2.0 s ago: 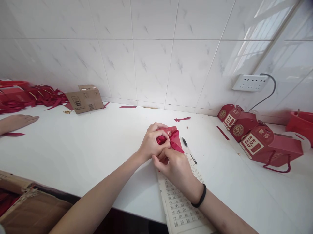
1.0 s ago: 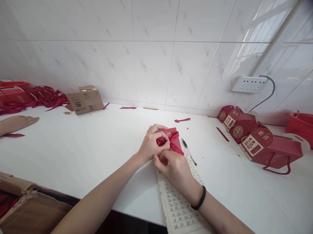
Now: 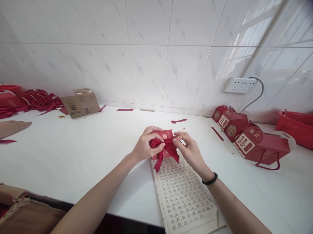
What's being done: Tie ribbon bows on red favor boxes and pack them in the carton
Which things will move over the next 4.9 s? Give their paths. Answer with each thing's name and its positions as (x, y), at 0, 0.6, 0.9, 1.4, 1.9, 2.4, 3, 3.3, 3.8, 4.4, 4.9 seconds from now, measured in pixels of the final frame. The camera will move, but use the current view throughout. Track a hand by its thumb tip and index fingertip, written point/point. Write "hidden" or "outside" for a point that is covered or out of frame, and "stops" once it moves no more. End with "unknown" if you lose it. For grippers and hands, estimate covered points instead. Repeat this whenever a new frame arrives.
left hand: (163, 143)/(163, 144) (156, 134)/(153, 136) (157, 133)/(155, 136) (155, 133)/(153, 134) (157, 133)/(156, 136) (156, 135)/(154, 135) (155, 134)/(154, 138) (153, 135)/(152, 140) (156, 134)/(155, 138) (153, 133)/(154, 137) (152, 133)/(153, 138)

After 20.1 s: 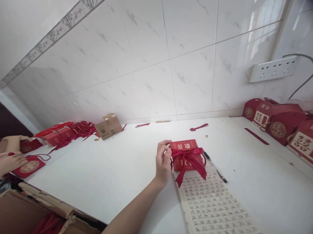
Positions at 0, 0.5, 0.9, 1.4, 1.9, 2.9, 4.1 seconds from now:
left hand: (168, 148)/(171, 156) (169, 147)/(171, 156) (169, 147)/(171, 155) (170, 147)/(172, 155) (173, 147)/(174, 155) stops

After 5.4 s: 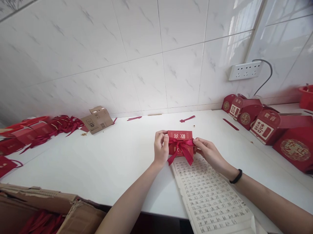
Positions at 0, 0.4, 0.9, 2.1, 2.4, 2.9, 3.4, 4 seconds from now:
small red favor box with ribbon bow: (180, 144) (180, 144) (180, 143) (181, 142) (182, 140) (174, 137) (178, 137) (186, 146)
black and clear pen: hidden hidden hidden hidden hidden (197, 143) (212, 133) (207, 145)
left hand: (166, 135)/(170, 139) (166, 135)/(170, 138) (168, 135)/(168, 140) (182, 154)/(174, 133) (183, 152)/(175, 129) (168, 133)/(164, 126) (179, 147)/(172, 126) (187, 159)/(187, 134)
right hand: (193, 139)/(194, 150) (195, 138)/(196, 148) (185, 157)/(191, 129) (185, 156)/(191, 130) (194, 149)/(196, 125) (200, 144)/(195, 136) (209, 130)/(206, 128) (195, 142)/(204, 140)

